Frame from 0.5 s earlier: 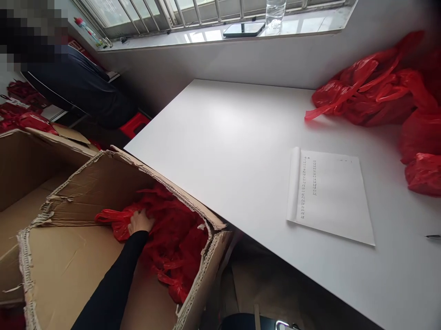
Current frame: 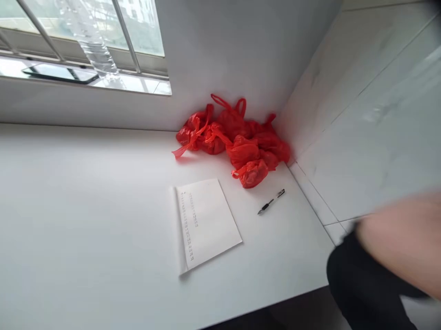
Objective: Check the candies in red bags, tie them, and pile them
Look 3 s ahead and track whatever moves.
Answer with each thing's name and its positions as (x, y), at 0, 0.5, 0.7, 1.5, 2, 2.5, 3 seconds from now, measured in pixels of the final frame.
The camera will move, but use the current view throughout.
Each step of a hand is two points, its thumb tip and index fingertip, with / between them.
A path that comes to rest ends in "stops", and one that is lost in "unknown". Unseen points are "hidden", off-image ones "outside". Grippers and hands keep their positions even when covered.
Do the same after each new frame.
red plastic bag of candies: (252, 173) (243, 176) (218, 185) (206, 222) (204, 208) (202, 205) (202, 204)

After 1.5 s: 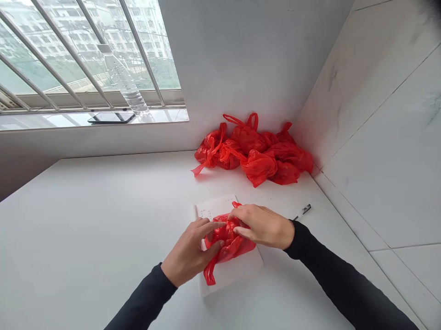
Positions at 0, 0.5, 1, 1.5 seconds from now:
red plastic bag of candies: (227, 238) (224, 225) (223, 221) (222, 222)
left hand: (221, 241)/(228, 229) (200, 218)/(203, 213) (191, 208)/(193, 208) (182, 203)/(188, 200)
right hand: (238, 228)/(232, 224) (247, 207)/(246, 207) (248, 204)/(246, 206) (245, 199)/(253, 200)

